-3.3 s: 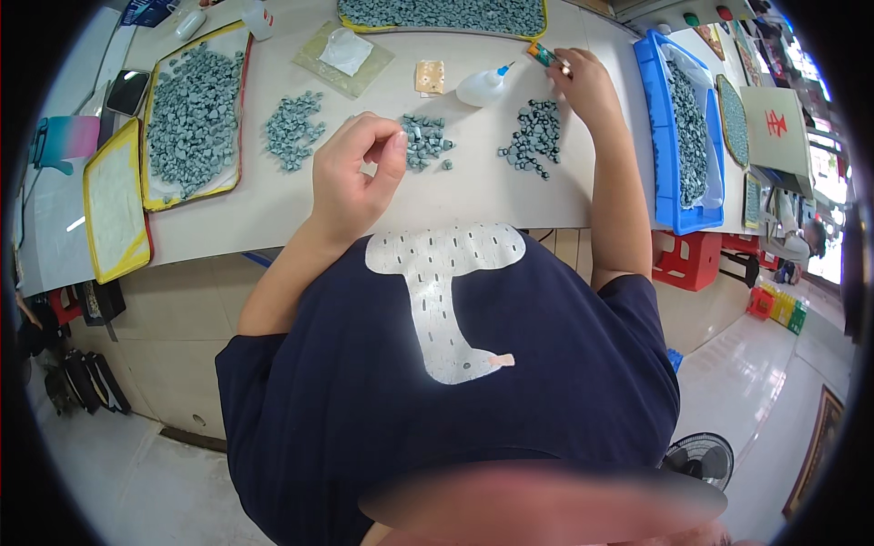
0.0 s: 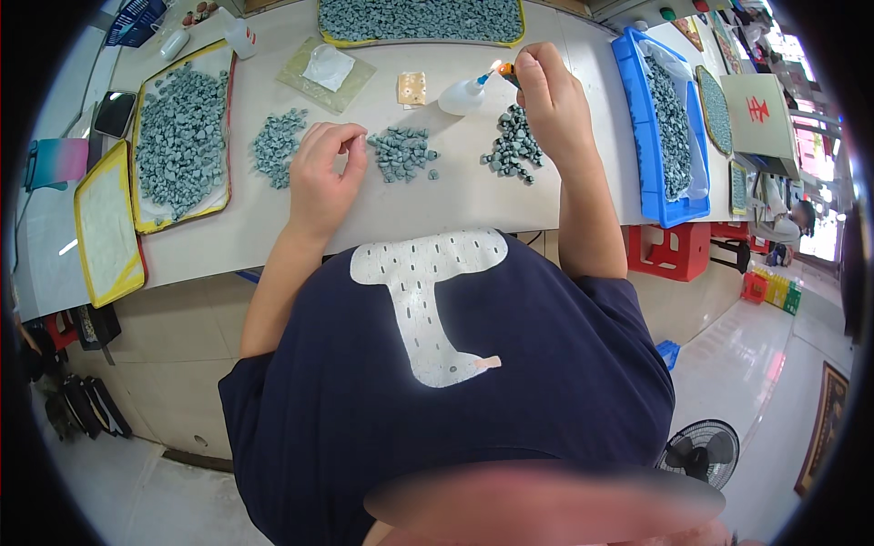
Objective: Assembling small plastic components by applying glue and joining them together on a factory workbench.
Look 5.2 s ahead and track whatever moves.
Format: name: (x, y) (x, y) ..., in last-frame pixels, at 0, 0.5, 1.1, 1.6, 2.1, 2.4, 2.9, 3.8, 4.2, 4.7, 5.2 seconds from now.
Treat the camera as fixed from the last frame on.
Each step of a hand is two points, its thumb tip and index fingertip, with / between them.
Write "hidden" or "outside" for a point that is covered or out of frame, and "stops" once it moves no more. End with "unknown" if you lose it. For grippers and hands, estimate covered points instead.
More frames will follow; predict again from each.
green and orange lighter: (511, 74) (509, 76) (512, 80) (584, 56) (573, 62) (561, 65) (556, 69) (553, 68) (553, 69) (558, 73) (563, 78)
small orange patterned pad: (411, 89) (411, 89) (411, 89) (411, 89) (411, 89) (411, 89) (411, 89) (411, 89) (384, 87) (380, 107) (380, 107)
left hand: (360, 141)/(359, 135) (360, 141)/(359, 134) (359, 140)/(359, 134) (374, 132)/(375, 126) (401, 97)/(406, 91) (399, 81)/(402, 69) (401, 57)/(403, 45) (371, 89)/(373, 73) (414, 115)/(423, 102) (367, 239)/(397, 213) (212, 469)/(191, 484)
right hand: (524, 57)/(520, 68) (522, 60)/(519, 70) (519, 62)/(517, 76) (610, 46)/(594, 55) (595, 52)/(596, 53) (582, 45)/(584, 44) (572, 35)/(574, 34) (580, 58)/(588, 42) (637, 80)/(649, 62) (671, 366)/(678, 325) (659, 372)/(695, 367)

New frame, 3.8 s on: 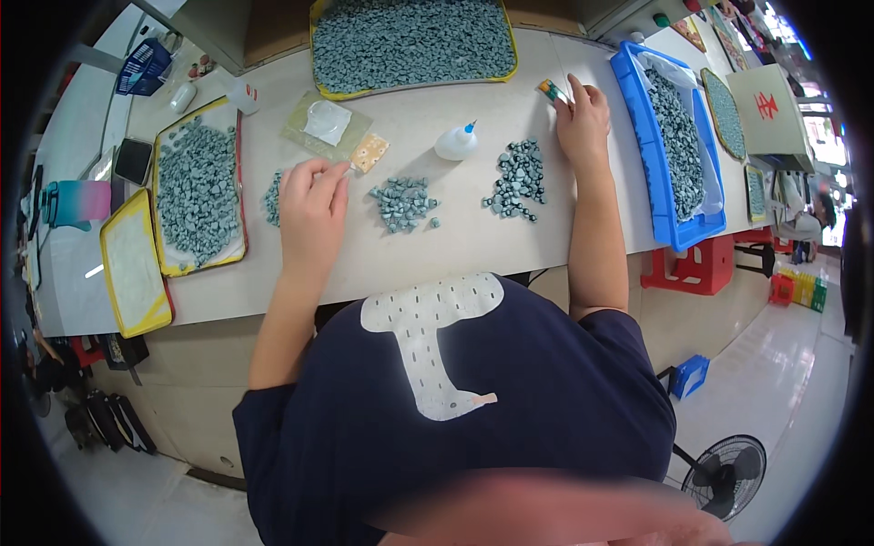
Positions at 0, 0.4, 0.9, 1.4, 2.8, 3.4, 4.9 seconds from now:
white glue bottle with blue nozzle: (457, 143) (457, 143) (457, 143) (457, 143) (470, 111) (471, 125) (442, 164)
small orange patterned pad: (369, 153) (383, 156) (376, 165) (376, 165) (395, 133) stops
left hand: (340, 181)/(339, 166) (378, 209)/(384, 195) (308, 376)/(315, 372) (225, 504)/(210, 514) (330, 199)/(358, 169) (294, 244)/(294, 229) (311, 216)/(313, 204)
right hand: (561, 100)/(569, 80) (619, 122)/(631, 98) (608, 462)/(601, 439) (632, 440)/(673, 434) (452, 139)/(478, 120) (437, 157)/(457, 133) (396, 195)/(379, 165)

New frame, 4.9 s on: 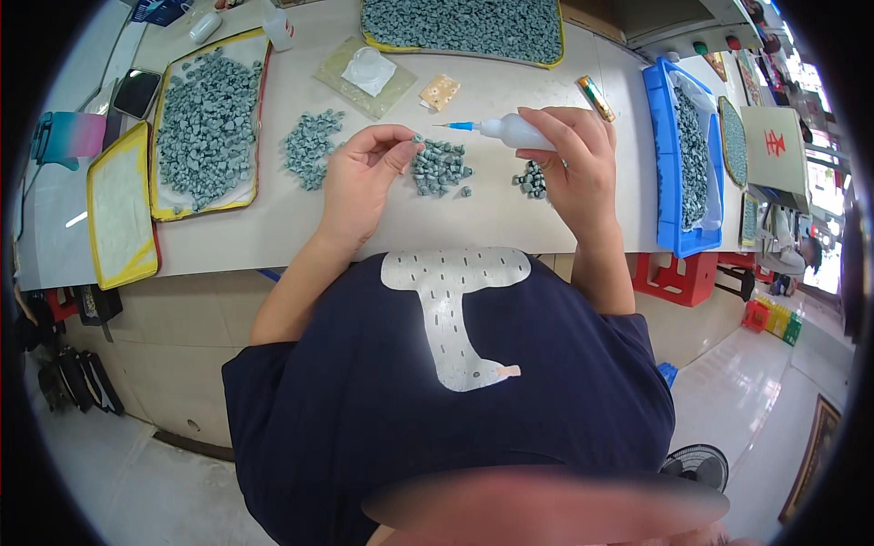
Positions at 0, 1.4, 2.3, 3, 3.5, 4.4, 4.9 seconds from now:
white glue bottle with blue nozzle: (516, 131) (495, 144) (501, 95) (496, 103) stops
small grey-green plastic shell: (418, 138) (406, 149) (433, 167) (443, 176) (440, 182) (441, 179) (454, 181)
left hand: (413, 146)/(412, 135) (403, 152)/(405, 141) (426, 171)/(427, 164) (433, 180)/(439, 169) (427, 187)/(436, 173) (433, 190)/(436, 177) (437, 193)/(448, 185)
right hand: (522, 146)/(526, 112) (503, 156)/(493, 125) (516, 104)/(536, 71) (517, 151)/(516, 145) (460, 181)/(453, 167) (454, 187)/(461, 187) (459, 188)/(464, 180)

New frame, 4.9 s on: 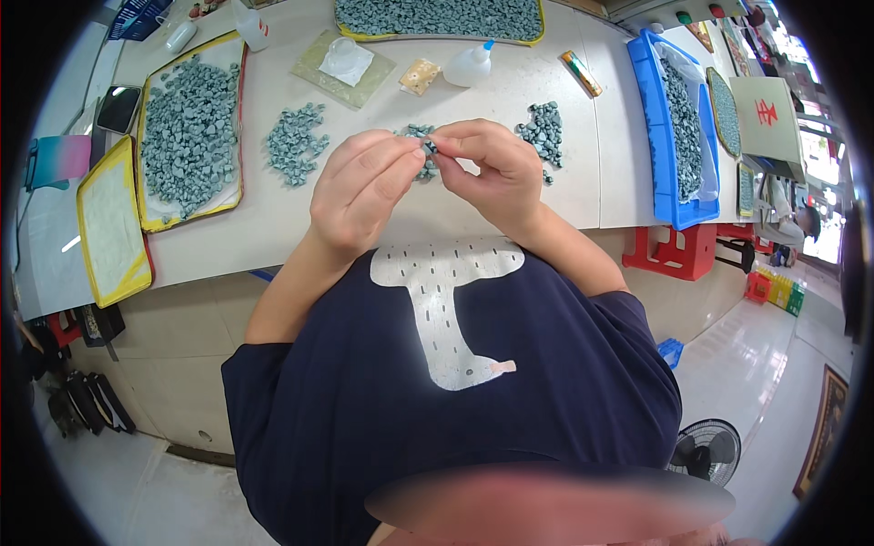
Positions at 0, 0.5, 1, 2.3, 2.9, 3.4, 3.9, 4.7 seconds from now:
white glue bottle with blue nozzle: (468, 67) (468, 67) (476, 72) (473, 125) (472, 122) (486, 74) (466, 76) (466, 76)
small grey-green plastic shell: hidden hidden hidden (389, 133) (386, 132) (407, 136) (410, 138) (417, 148)
left hand: (409, 162)/(417, 150) (397, 157)/(400, 139) (336, 140)/(334, 132) (378, 132)/(383, 135) (374, 131)/(380, 136) (392, 136)/(404, 133) (391, 138)/(407, 133) (398, 147)/(415, 143)
right hand: (434, 157)/(437, 146) (481, 132)/(482, 114) (476, 85)/(496, 65) (478, 136)/(469, 107) (474, 134)/(467, 104) (483, 88)/(495, 64) (516, 127)/(515, 111) (446, 139)/(435, 128)

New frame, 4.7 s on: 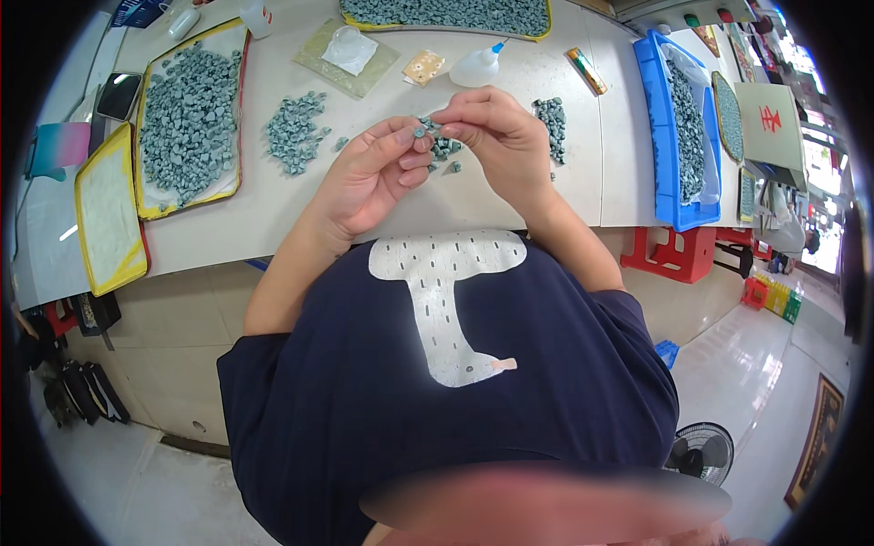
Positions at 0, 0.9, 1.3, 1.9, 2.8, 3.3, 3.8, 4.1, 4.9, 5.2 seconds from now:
white glue bottle with blue nozzle: (477, 67) (477, 67) (477, 67) (477, 67) (499, 102) (488, 115) (484, 116) (519, 73) (490, 76) (490, 76)
small grey-green plastic shell: (419, 132) (401, 126) (402, 132) hidden hidden hidden hidden hidden hidden hidden
small dark grey-green plastic insert: (436, 127) (406, 124) (407, 131) hidden hidden hidden hidden hidden hidden hidden
small grey-green plastic shell: hidden hidden hidden hidden (411, 124) (393, 122) (389, 124) (405, 120) (417, 126) (414, 130)
left hand: (400, 130)/(418, 127) (386, 129)/(394, 126) (388, 133)/(392, 128) (324, 137)/(322, 123) (397, 124)/(407, 123) (386, 124)/(392, 118) (380, 124)/(389, 117) (392, 122)/(405, 116) (401, 123)/(416, 124) (397, 129)/(414, 129)
right hand: (449, 125)/(438, 113) (420, 139)/(416, 131) (416, 142)/(415, 133) (505, 91)/(509, 71) (491, 117)/(496, 83) (490, 121)/(480, 93) (487, 121)/(479, 94) (502, 83)/(517, 57) (517, 129)/(525, 121) (517, 127)/(525, 122)

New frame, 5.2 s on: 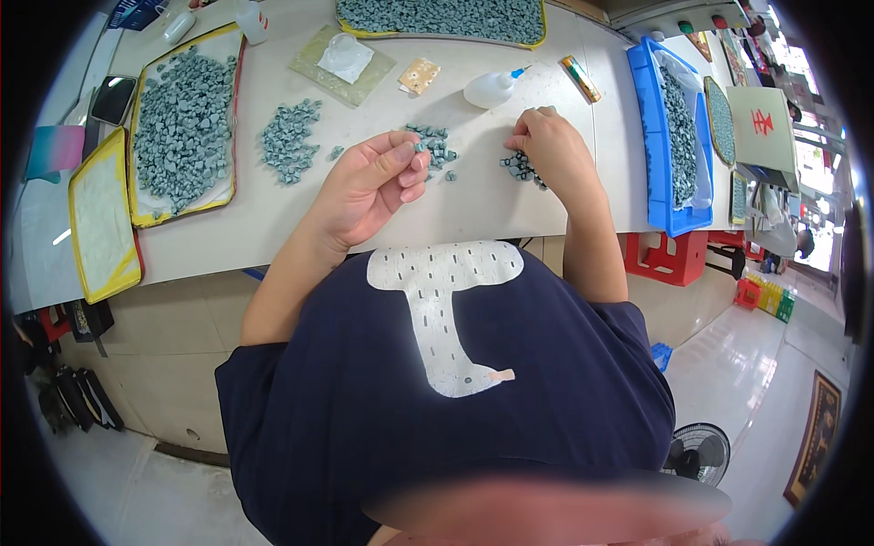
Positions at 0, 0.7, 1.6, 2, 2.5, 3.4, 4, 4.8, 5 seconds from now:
white glue bottle with blue nozzle: (490, 89) (490, 89) (490, 89) (490, 89) (490, 89) (490, 89) (490, 89) (498, 84) (516, 88)
small grey-green plastic shell: (419, 146) (421, 145) (408, 141) (418, 143) (443, 157) (444, 158) (452, 152) hidden hidden
small dark grey-green plastic insert: hidden (430, 140) (414, 138) (425, 143) (448, 157) (450, 157) (458, 152) hidden hidden
left hand: (402, 145)/(418, 145) (405, 149)/(414, 138) (393, 148)/(400, 135) (402, 155)/(402, 137) (426, 172)/(425, 159) (426, 168)/(427, 154) (433, 158)/(433, 143) (345, 161)/(341, 143) (349, 156)/(345, 140)
right hand: (516, 140)/(524, 135) (442, 150)/(435, 126) (425, 146)/(425, 141) (433, 149)/(438, 147) (455, 162)/(465, 162) (453, 162)/(467, 162) (463, 156)/(474, 150) (486, 94)/(515, 75) (495, 97)/(514, 82)

